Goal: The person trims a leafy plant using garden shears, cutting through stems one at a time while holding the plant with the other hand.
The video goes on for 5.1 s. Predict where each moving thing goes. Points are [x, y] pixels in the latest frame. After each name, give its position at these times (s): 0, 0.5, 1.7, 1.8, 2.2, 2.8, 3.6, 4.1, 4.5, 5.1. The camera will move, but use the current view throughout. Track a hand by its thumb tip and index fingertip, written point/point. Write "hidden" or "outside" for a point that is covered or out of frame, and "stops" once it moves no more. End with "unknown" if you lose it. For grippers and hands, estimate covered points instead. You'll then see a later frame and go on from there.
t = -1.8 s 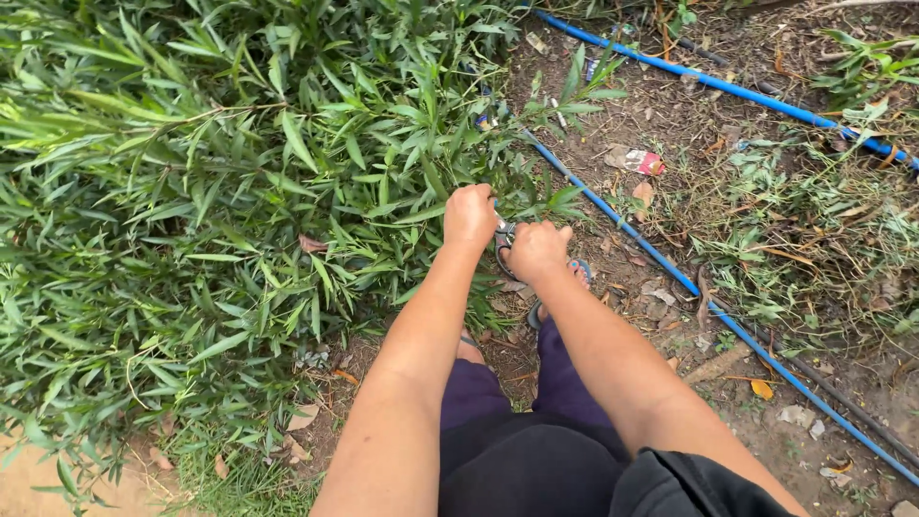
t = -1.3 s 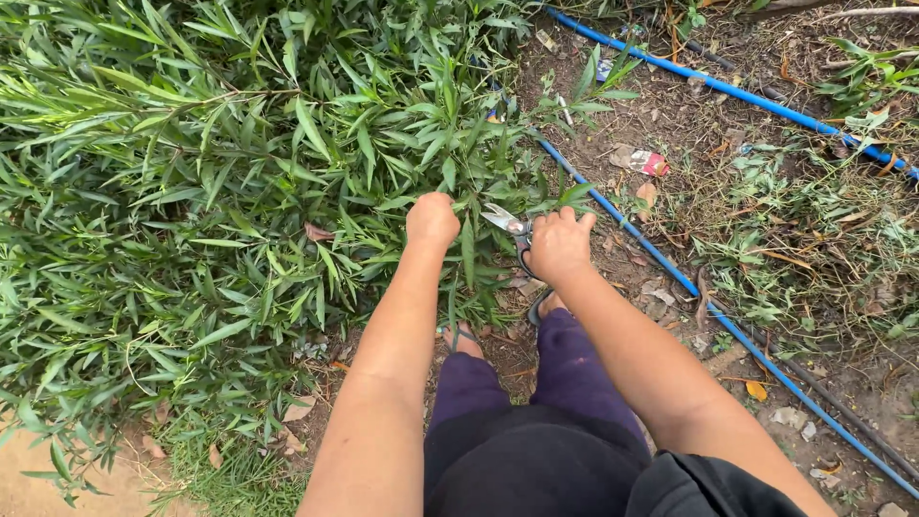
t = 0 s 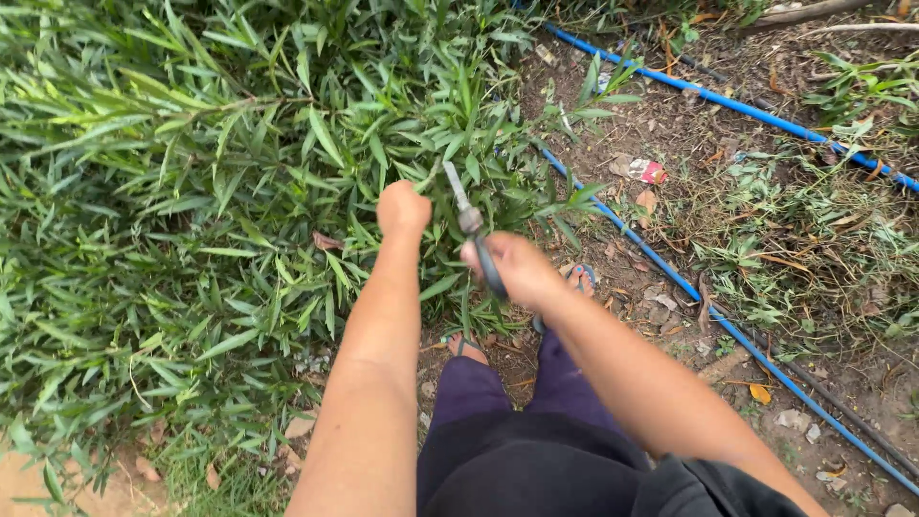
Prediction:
garden shears with dark handles: [472, 225] hidden [565, 219] [556, 217] [549, 216] [539, 172] [495, 124] [484, 127] [453, 112] [444, 118]
left hand: [418, 203]/[417, 194] [367, 184]/[365, 172] [527, 228]/[529, 203] [527, 226]/[530, 204] [526, 217]/[531, 194] [504, 159]/[497, 160] [466, 128]/[460, 110] [455, 125]/[448, 112] [405, 103]/[399, 103] [434, 112]/[429, 103]
right hand: [465, 250]/[476, 269] [484, 511]/[464, 482] [570, 238]/[587, 216] [562, 236]/[578, 214] [554, 232]/[568, 219] [544, 198]/[561, 178] [504, 145]/[519, 116] [493, 148]/[509, 132] [461, 129]/[482, 109] [456, 122]/[465, 120]

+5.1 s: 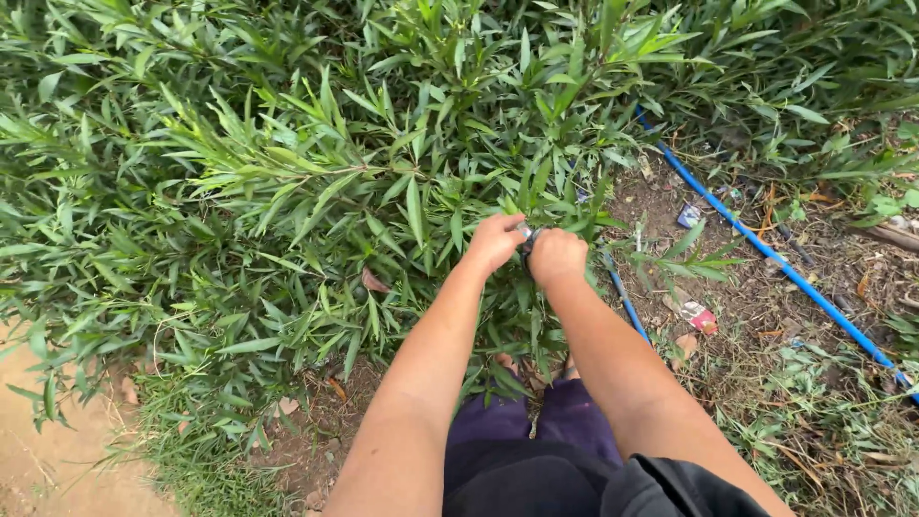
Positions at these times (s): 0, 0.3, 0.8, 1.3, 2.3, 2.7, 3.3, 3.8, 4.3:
garden shears with dark handles: [528, 237] [534, 243] [529, 233] [455, 218] [432, 213] [446, 214] [463, 178] [464, 175] [464, 184]
left hand: [523, 235]/[520, 219] [500, 229]/[497, 208] [506, 229]/[504, 207] [372, 174]/[352, 153] [405, 214]/[397, 193] [375, 215]/[355, 205] [407, 130]/[400, 113] [423, 147]/[420, 139] [420, 166]/[420, 158]
right hand: [539, 248]/[547, 245] [537, 270]/[564, 249] [547, 244]/[555, 236] [461, 244]/[482, 225] [453, 227]/[461, 211] [454, 240]/[475, 219] [469, 206]/[493, 186] [471, 200]/[493, 181] [479, 200]/[492, 185]

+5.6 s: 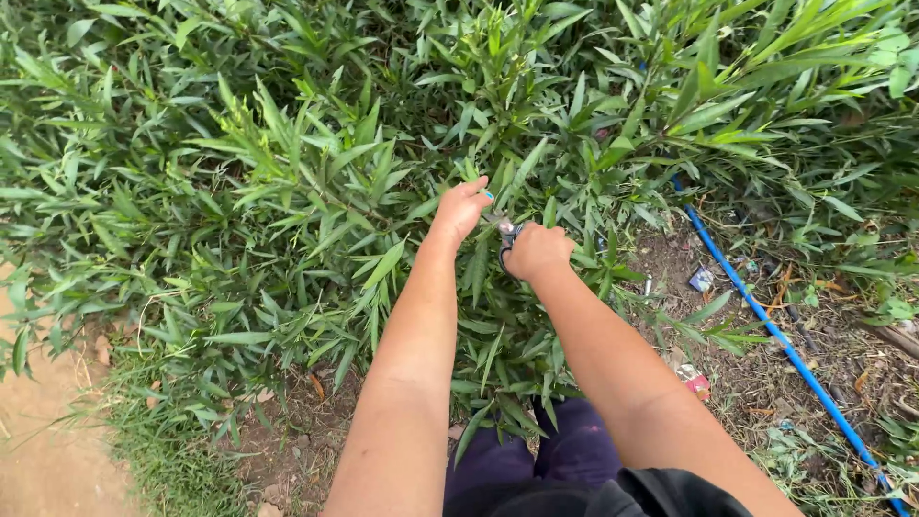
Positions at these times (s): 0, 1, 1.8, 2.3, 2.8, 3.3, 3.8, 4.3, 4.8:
garden shears with dark handles: [508, 230] [669, 210] [660, 167] [645, 174] [580, 183] [528, 150] [503, 142] [476, 163] [393, 217]
left hand: [489, 199]/[484, 178] [652, 146]/[666, 118] [662, 138]/[674, 125] [640, 146]/[636, 103] [526, 113]/[510, 89] [506, 106]/[494, 66] [492, 139]/[497, 104] [462, 168]/[457, 128] [344, 225]/[345, 211]
right hand: [508, 254]/[532, 242] [652, 237]/[687, 235] [652, 181]/[683, 175] [640, 197]/[663, 194] [578, 208]/[601, 200] [521, 175]/[548, 167] [496, 164]/[527, 155] [474, 187]/[499, 177] [399, 241]/[420, 219]

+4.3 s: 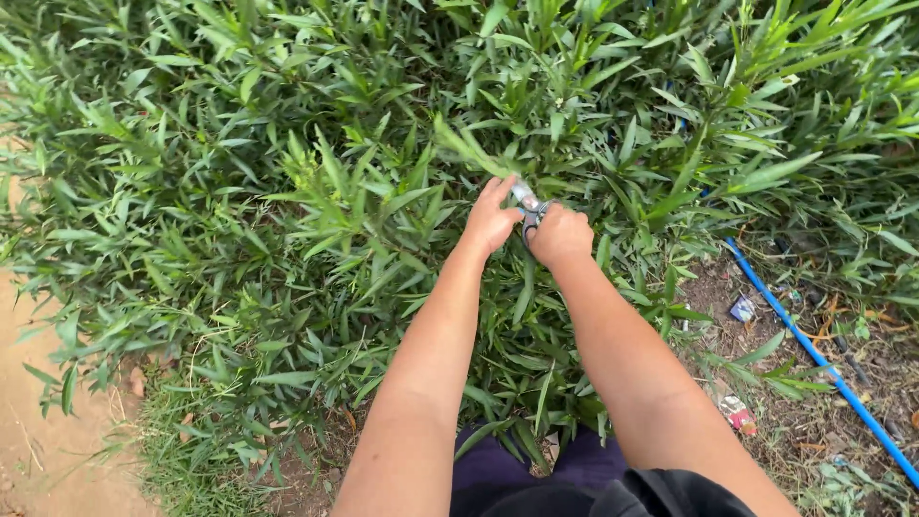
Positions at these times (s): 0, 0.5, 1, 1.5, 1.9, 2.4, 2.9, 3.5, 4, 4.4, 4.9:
garden shears with dark handles: [531, 208] [452, 265] [432, 267] [426, 268] [414, 261] [412, 259] [409, 253] [418, 270] [455, 303] [464, 308] [484, 306]
left hand: [518, 213]/[512, 174] [402, 272]/[402, 257] [391, 248]/[384, 221] [373, 258]/[366, 237] [341, 260]/[345, 265] [358, 197]/[340, 191] [363, 206]/[375, 218] [366, 234]/[329, 231] [439, 281]/[435, 269] [473, 275]/[479, 233] [463, 271]/[462, 252]
right hand: [531, 232]/[554, 221] [461, 289]/[478, 265] [438, 294]/[457, 272] [432, 287]/[451, 278] [422, 283]/[440, 264] [414, 278]/[436, 258] [414, 275]/[434, 256] [428, 292]/[445, 272] [457, 317]/[477, 297] [464, 322]/[482, 296] [491, 328]/[507, 309]

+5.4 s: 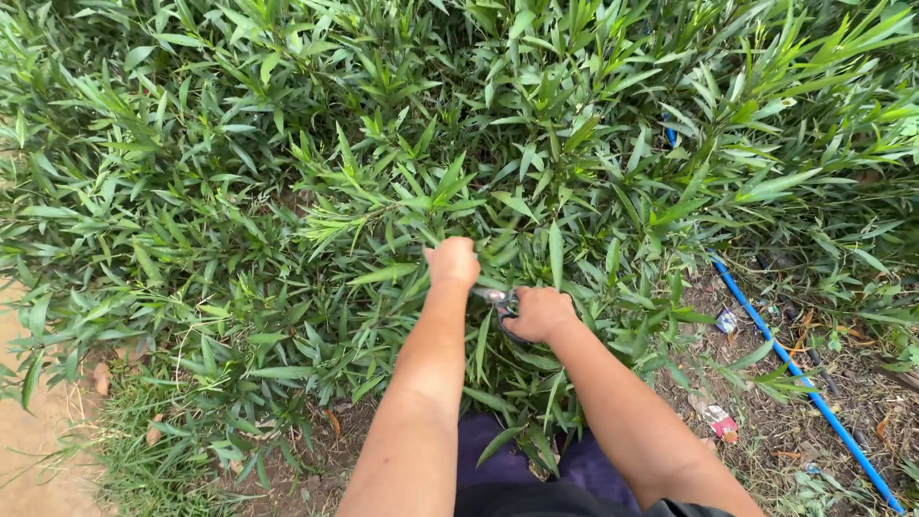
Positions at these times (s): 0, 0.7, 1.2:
garden shears with dark handles: [501, 299] [477, 274] [468, 267]
left hand: [470, 261]/[471, 258] [434, 243]/[429, 240] [440, 245]/[435, 248]
right hand: [504, 321]/[520, 300] [475, 298]/[494, 279] [470, 292]/[486, 277]

